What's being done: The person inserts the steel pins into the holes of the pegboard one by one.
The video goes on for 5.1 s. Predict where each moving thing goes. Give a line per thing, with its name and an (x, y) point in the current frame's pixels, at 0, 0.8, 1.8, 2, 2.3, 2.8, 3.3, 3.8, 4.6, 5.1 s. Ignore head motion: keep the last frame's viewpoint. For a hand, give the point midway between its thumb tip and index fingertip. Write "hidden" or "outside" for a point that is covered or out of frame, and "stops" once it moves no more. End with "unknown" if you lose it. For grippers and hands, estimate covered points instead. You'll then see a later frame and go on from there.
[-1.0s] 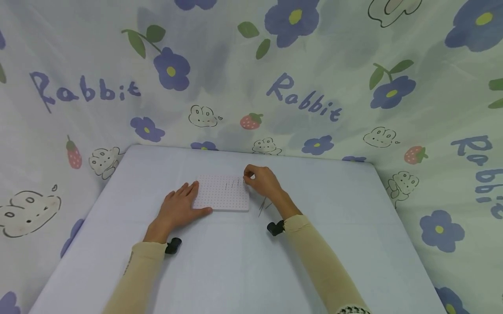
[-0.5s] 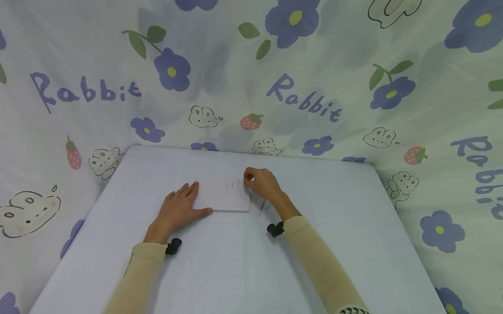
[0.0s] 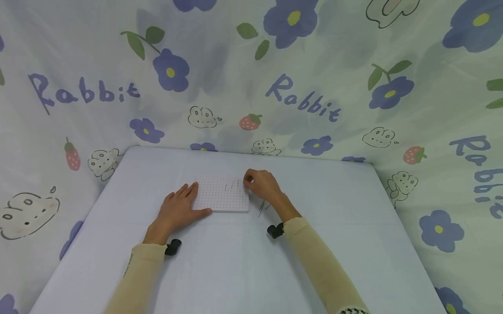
right hand: (236, 183) (244, 187) (259, 200) (261, 203) (263, 205) stops

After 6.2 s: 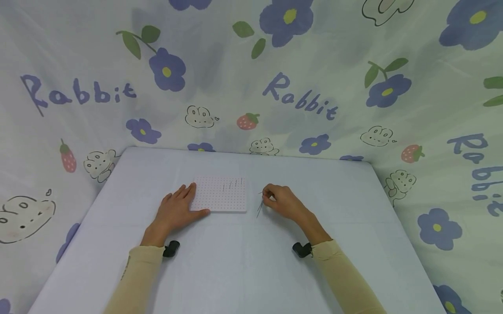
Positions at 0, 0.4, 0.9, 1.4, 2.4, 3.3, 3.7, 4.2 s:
thin steel pin: (263, 195) (260, 196) (255, 198) (252, 198) (249, 181) (245, 179) stops
right hand: (255, 198) (253, 198) (247, 196) (243, 193) (242, 176) (237, 177) stops

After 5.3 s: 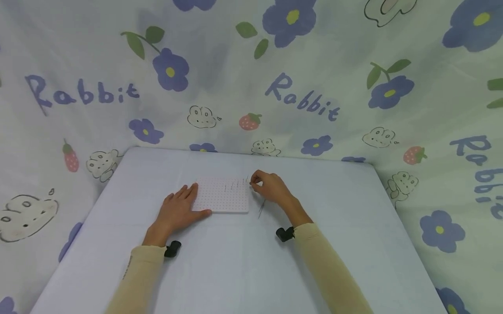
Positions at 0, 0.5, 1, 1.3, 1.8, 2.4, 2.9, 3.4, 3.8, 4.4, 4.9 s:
thin steel pin: (283, 204) (283, 204) (283, 204) (283, 204) (282, 203) (282, 202) (281, 202) (271, 199) (257, 197) (244, 191) (241, 188)
right hand: (243, 184) (261, 189) (273, 199) (274, 200) (276, 203) (277, 205) (277, 205) (267, 203) (250, 196) (237, 190) (234, 186)

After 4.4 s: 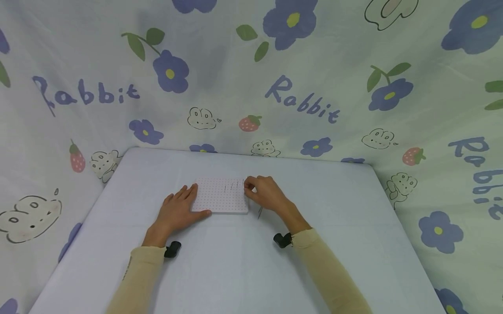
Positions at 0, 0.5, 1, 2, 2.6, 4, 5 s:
right hand: (237, 190) (234, 187) (232, 187) (234, 188) (251, 183) (267, 199) (266, 199)

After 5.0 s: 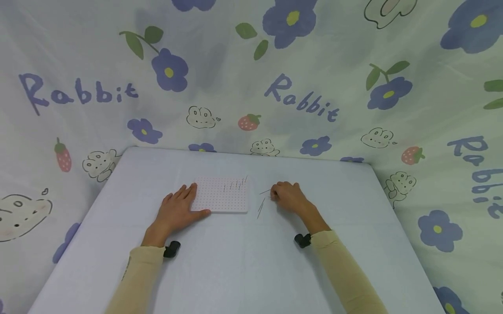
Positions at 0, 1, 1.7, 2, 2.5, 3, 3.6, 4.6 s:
thin steel pin: (270, 194) (252, 189) (248, 188) (247, 188) stops
right hand: (265, 198) (244, 185) (240, 186) (239, 187) (239, 187) (238, 188) (243, 191) (252, 214)

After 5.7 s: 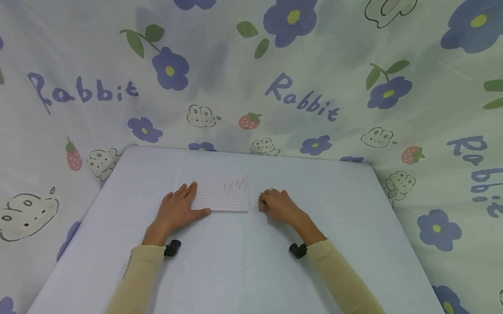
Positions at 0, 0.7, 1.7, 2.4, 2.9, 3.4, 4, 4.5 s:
thin steel pin: (258, 207) (250, 196) (247, 196) (243, 196) stops
right hand: (254, 209) (247, 202) (239, 193) (234, 195) (234, 195) (233, 196) (233, 196) (242, 194)

